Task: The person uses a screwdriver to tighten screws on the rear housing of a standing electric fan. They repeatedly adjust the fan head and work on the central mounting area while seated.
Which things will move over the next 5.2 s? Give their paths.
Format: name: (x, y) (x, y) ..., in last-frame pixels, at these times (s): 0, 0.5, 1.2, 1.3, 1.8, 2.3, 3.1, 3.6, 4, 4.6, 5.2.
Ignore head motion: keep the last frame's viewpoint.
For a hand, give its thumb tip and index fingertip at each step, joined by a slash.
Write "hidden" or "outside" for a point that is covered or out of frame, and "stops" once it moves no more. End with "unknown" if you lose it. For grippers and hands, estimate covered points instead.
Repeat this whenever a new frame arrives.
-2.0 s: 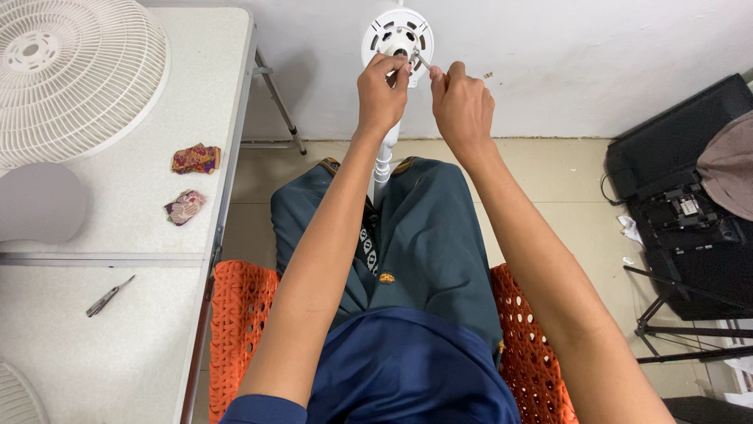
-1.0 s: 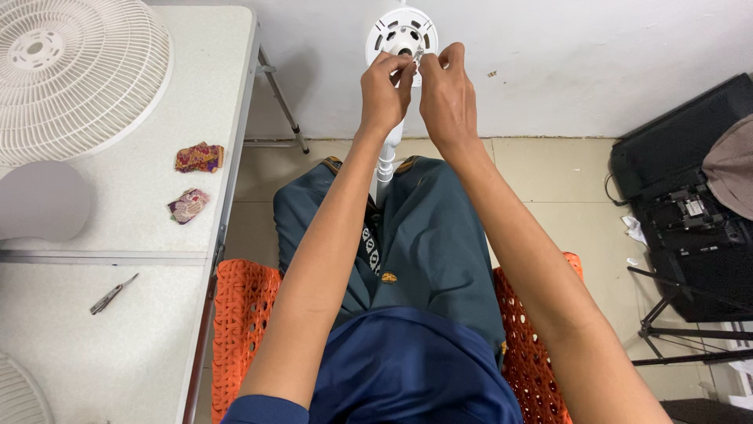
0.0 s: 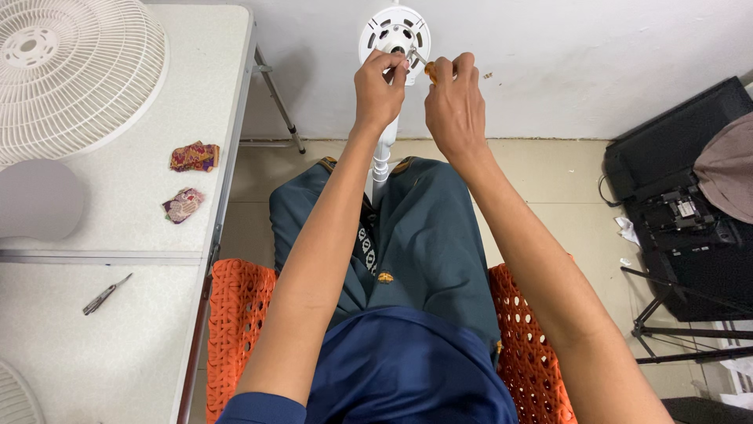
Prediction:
orange-handled screwdriver: (431, 69) (429, 68) (427, 65) (429, 69) (430, 72) (441, 72) (435, 73) (433, 73) (426, 58) (427, 55) (435, 62)
left hand: (405, 63)/(407, 63) (406, 64)/(407, 63) (407, 63)/(408, 63) (406, 62)/(408, 60) (407, 63)/(407, 63) (382, 52)/(382, 50) (365, 56)/(365, 46) (363, 50)/(373, 53) (366, 49)/(379, 57) (369, 49)/(375, 51) (367, 50)/(369, 46)
right hand: (430, 83)/(440, 70) (426, 72)/(442, 69) (428, 75)/(433, 64) (426, 81)/(436, 61) (431, 74)/(441, 72) (437, 76)/(446, 73) (433, 77)/(435, 75) (434, 84)/(433, 72) (429, 83)/(423, 59) (427, 71)/(440, 58) (434, 66)/(446, 61)

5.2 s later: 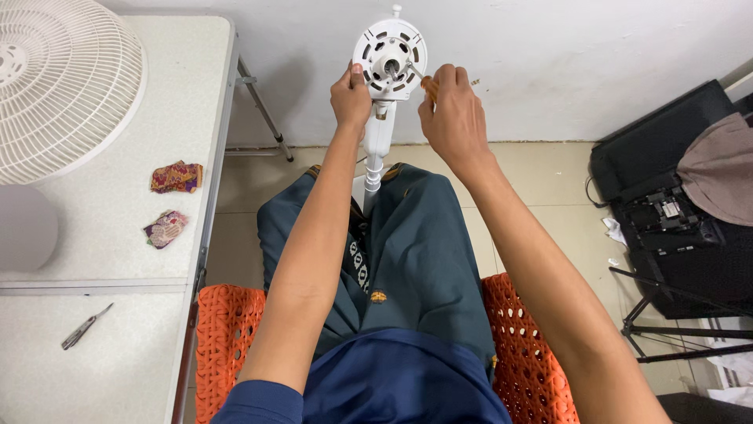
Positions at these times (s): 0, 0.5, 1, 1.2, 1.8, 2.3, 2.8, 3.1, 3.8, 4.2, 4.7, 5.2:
orange-handled screwdriver: (427, 82) (425, 79) (425, 79) (427, 79) (412, 77) (428, 80) (417, 76) (416, 77) (418, 72) (417, 78) (416, 85) (419, 85)
white standing fan body with motor head: (391, 59) (389, 57) (387, 49) (385, 49) (384, 49) (383, 49) (379, 49) (377, 49) (377, 47) (381, 51) stops
left hand: (356, 65)/(357, 59) (354, 66)/(359, 60) (398, 71)/(399, 64) (398, 71)/(401, 66) (398, 72)/(397, 63) (397, 73)/(394, 63) (396, 75)/(394, 65) (395, 74)/(393, 67) (396, 76)/(393, 69) (398, 76)/(396, 70) (395, 81)/(392, 73) (394, 81)/(391, 74)
right hand: (427, 87)/(439, 81) (426, 96)/(437, 80) (424, 95)/(435, 88) (428, 82)/(436, 94) (407, 94)/(420, 89) (426, 77)/(435, 83) (419, 87)/(434, 97) (426, 72)/(426, 100) (424, 72)/(426, 89) (419, 91)/(430, 90) (411, 90)/(427, 77) (414, 91)/(429, 73)

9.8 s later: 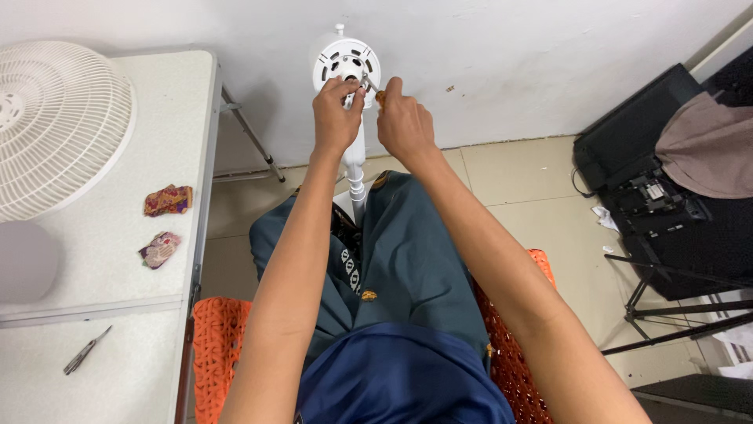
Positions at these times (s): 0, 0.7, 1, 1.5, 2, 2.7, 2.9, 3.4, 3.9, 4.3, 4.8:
left hand: (362, 91)/(359, 85) (364, 93)/(360, 88) (363, 95)/(360, 88) (363, 95)/(360, 88) (363, 94)/(361, 89) (364, 94)/(360, 88) (363, 94)/(361, 86) (360, 96)/(356, 92) (366, 103)/(359, 101) stops
right hand: (381, 111)/(393, 95) (381, 102)/(391, 105) (384, 107)/(393, 94) (381, 104)/(388, 97) (379, 96)/(391, 96) (379, 99)/(391, 95) (377, 106)/(389, 94) (379, 102)/(390, 106) (390, 110)/(394, 105) (378, 97)/(389, 108) (381, 104)/(392, 104)

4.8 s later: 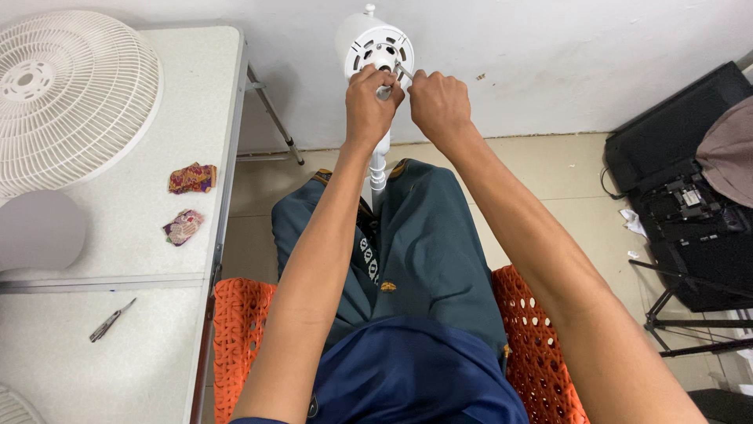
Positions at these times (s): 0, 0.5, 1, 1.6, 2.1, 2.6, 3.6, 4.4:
orange-handled screwdriver: (412, 79) (418, 81) (409, 62) (207, 181) (104, 360) (110, 386) (156, 284) (394, 130)
white standing fan body with motor head: (379, 57) (378, 58) (393, 51) (394, 82) stops
left hand: (398, 87)/(394, 81) (394, 88)/(390, 83) (398, 84)/(396, 71) (179, 238)/(176, 228) outside outside (167, 282)/(170, 274) (358, 99)/(367, 98)
right hand: (413, 92)/(425, 92) (412, 83)/(424, 97) (406, 62)/(413, 68) (205, 190)/(214, 181) (109, 370)/(118, 361) (113, 397)/(120, 386) (165, 289)/(158, 279) (403, 144)/(398, 128)

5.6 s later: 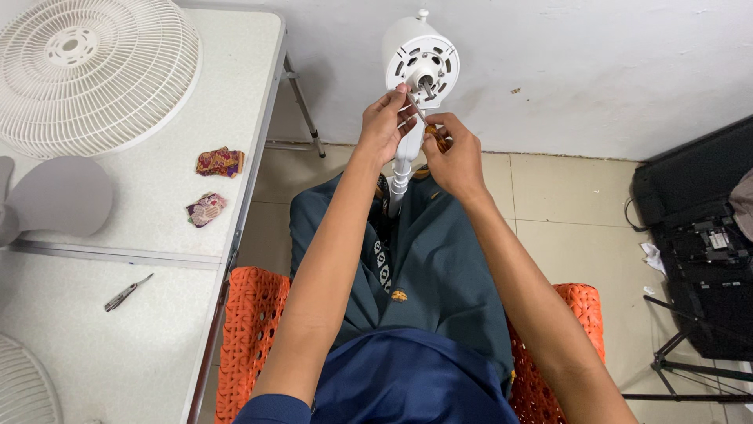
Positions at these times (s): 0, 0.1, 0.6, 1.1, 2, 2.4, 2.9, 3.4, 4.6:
orange-handled screwdriver: (428, 127) (427, 126) (423, 118) (417, 108) (418, 97) (406, 103) (403, 100) (403, 99) (412, 95)
white standing fan body with motor head: (422, 68) (422, 68) (422, 68) (422, 68) (415, 57) (414, 55) (409, 53) (408, 55) (421, 56)
right hand: (428, 136)/(429, 122) (427, 134)/(427, 122) (420, 122)/(422, 113) (417, 112)/(418, 105) (420, 107)/(422, 90) (407, 121)/(411, 102) (406, 124)/(406, 103) (409, 126)/(411, 100) (415, 122)/(422, 101)

